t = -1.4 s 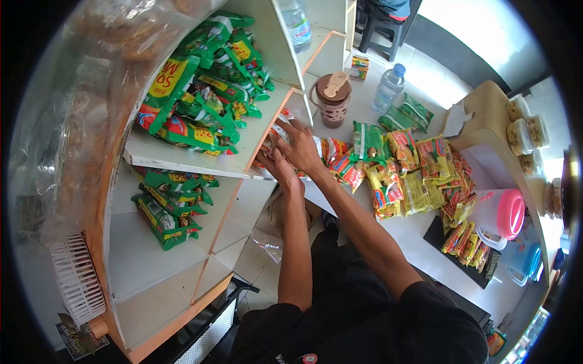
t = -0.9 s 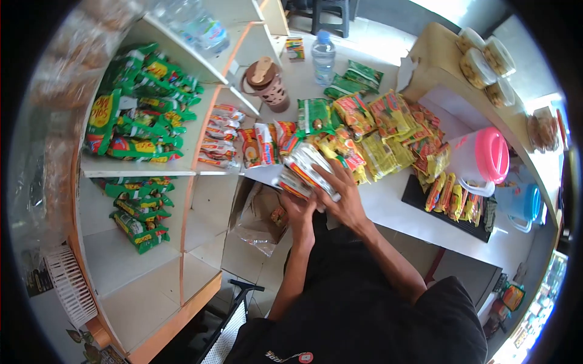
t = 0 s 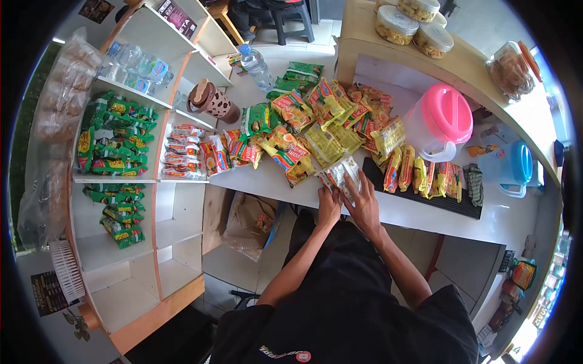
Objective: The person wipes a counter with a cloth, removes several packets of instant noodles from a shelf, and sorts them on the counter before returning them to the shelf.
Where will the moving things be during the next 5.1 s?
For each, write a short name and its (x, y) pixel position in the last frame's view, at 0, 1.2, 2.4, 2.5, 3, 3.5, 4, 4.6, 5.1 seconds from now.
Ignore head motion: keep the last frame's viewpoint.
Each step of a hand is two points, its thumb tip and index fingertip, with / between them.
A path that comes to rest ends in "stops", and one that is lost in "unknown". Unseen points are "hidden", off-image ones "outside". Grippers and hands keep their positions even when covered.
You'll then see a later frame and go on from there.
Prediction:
bunch of white and orange noodle packets: (181, 167) (181, 167) (181, 167) (181, 167) (181, 167) (186, 164) (188, 166) (195, 166) (249, 145)
left hand: (337, 189)/(332, 181) (211, 155)/(198, 154) (242, 139)/(219, 140) (240, 142)/(218, 143) (197, 167)/(184, 177) (179, 162)/(175, 170) (197, 166)/(193, 176) (205, 172)/(198, 176) (262, 167)/(241, 157)
right hand: (343, 196)/(347, 175) (289, 183)/(281, 168) (259, 148)/(243, 127) (259, 145)/(244, 125) (197, 160)/(195, 150) (186, 166)/(186, 157) (193, 161)/(200, 155) (197, 164)/(204, 158) (254, 154)/(260, 135)

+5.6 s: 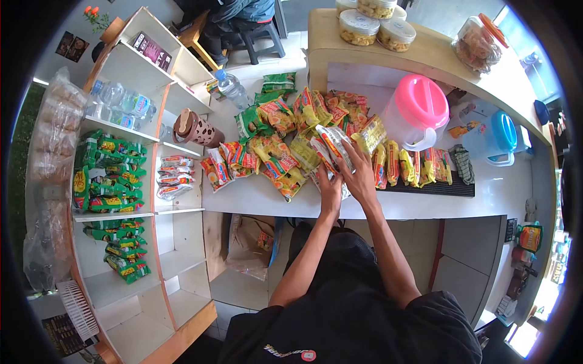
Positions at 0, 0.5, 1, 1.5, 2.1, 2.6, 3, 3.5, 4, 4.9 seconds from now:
bunch of white and orange noodle packets: (175, 184) (175, 184) (175, 184) (175, 184) (179, 175) (185, 190) (240, 163) (284, 141) (285, 149) (285, 149)
bunch of white noodle packets with fried egg picture: (177, 165) (177, 165) (177, 165) (177, 165) (177, 165) (177, 165) (177, 165) (177, 165) (177, 165) (184, 178)
left hand: (340, 168)/(325, 156) (339, 170)/(325, 159) (269, 181)/(262, 174) (189, 191)/(187, 193) (163, 190)/(167, 188) (192, 198)/(193, 196) (245, 180)/(238, 173) (284, 157)/(284, 148) (240, 178)/(243, 173) (180, 190)/(183, 189)
right hand: (340, 159)/(345, 141) (344, 162)/(348, 145) (316, 160)/(313, 146) (189, 184)/(190, 176) (175, 184)/(178, 179) (194, 195)/(189, 181) (250, 177)/(252, 155) (289, 156)/(297, 136) (256, 171)/(253, 150) (179, 176)/(179, 161)

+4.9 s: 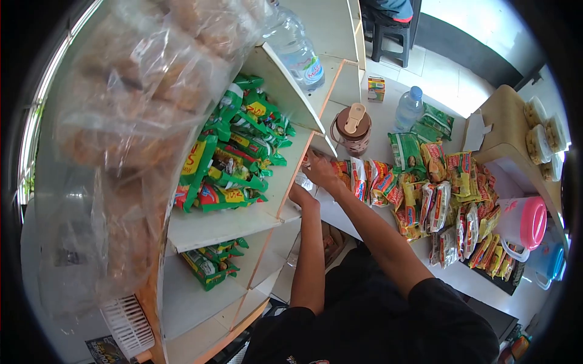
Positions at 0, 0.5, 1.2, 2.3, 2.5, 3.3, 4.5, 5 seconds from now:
bunch of white noodle packets with fried egg picture: (305, 171) (309, 175) (406, 175) (372, 173) stops
stack of green Soto Mie packets: (202, 177) (202, 177) (202, 177) (202, 177) (202, 177) (202, 177) (206, 183) (231, 213)
left hand: (289, 178)/(289, 175) (308, 186)/(293, 187) (392, 194)/(389, 183) (362, 194)/(351, 186) (357, 201)/(347, 192) (254, 231)/(212, 212) (181, 197)/(186, 154) (231, 238)/(239, 185)
right hand: (300, 167)/(305, 148) (312, 188)/(318, 166) (401, 199)/(408, 181) (370, 203)/(374, 182) (369, 203)/(373, 182) (232, 199)/(197, 163) (250, 195)/(203, 161) (299, 224)/(260, 198)

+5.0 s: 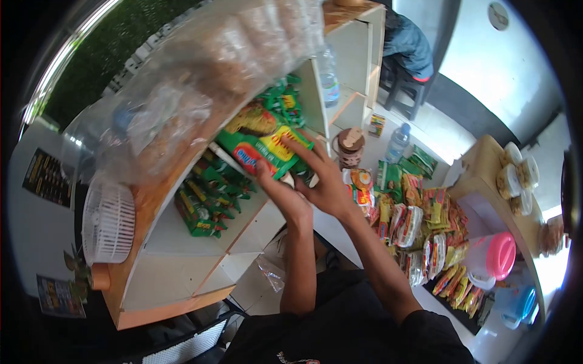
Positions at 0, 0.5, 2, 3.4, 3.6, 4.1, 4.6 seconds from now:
stack of green Soto Mie packets: (263, 143) (365, 201) (451, 236) stops
bunch of green noodle packets: (278, 94) (278, 94) (278, 94) (278, 106) (276, 110) (272, 114) (288, 131)
left hand: (255, 160)/(266, 139) (351, 228)/(351, 201) (448, 229)/(442, 216) (244, 95)/(234, 95) (234, 112)/(230, 108) (237, 104)/(231, 103) (263, 154)/(270, 133)
right hand: (298, 180)/(284, 140) (376, 244)/(388, 220) (446, 260)/(465, 249) (285, 126)/(299, 93) (282, 124)/(298, 90) (272, 120)/(282, 88) (315, 162)/(325, 125)

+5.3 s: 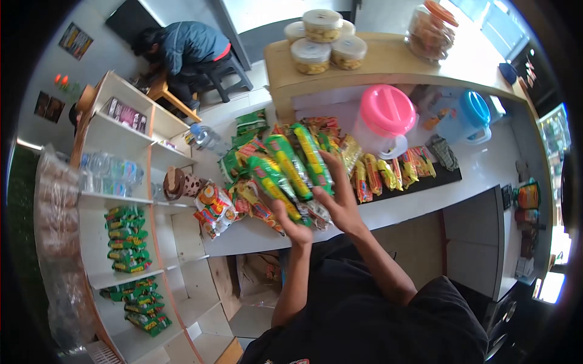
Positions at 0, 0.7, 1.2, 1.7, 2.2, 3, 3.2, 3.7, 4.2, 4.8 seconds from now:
bunch of green noodle packets: (290, 168) (359, 147) (359, 147) (359, 148) (360, 154) stops
left hand: (270, 202)/(268, 178) (370, 155)/(339, 147) (372, 160)/(342, 149) (372, 175)/(352, 160) (366, 168)/(347, 153) (246, 233)/(240, 224) (184, 259)/(170, 256) (137, 260)/(134, 266) (139, 255)/(138, 263) (146, 249)/(141, 266)
right hand: (312, 189)/(322, 153) (377, 155)/(375, 145) (380, 158)/(379, 150) (375, 174)/(376, 157) (371, 177)/(374, 157) (314, 195)/(308, 184) (233, 225)/(223, 220) (138, 254)/(136, 247) (145, 254)/(144, 250) (151, 253)/(151, 248)

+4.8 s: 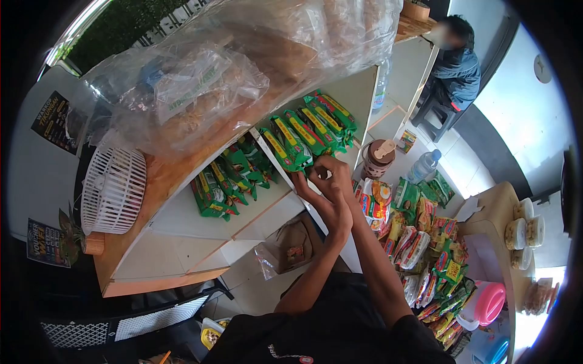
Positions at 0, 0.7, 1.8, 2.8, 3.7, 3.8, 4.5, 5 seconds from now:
pair of green noodle packets: (287, 146) (291, 148) (294, 154) (343, 197) (440, 243) (441, 241) (431, 241) (431, 241)
left hand: (339, 183)/(296, 172) (331, 186)/(305, 173) (338, 195)/(306, 181) (347, 229)/(330, 206) (430, 247)/(430, 237) (432, 246)/(433, 235) (418, 247)/(419, 236) (371, 216)/(370, 202)
right hand: (312, 172)/(317, 169) (316, 153)/(320, 150) (309, 161)/(306, 148) (365, 207)/(356, 188) (438, 256)/(450, 248) (438, 254)/(452, 246) (426, 255)/(438, 243) (410, 237)/(416, 226)

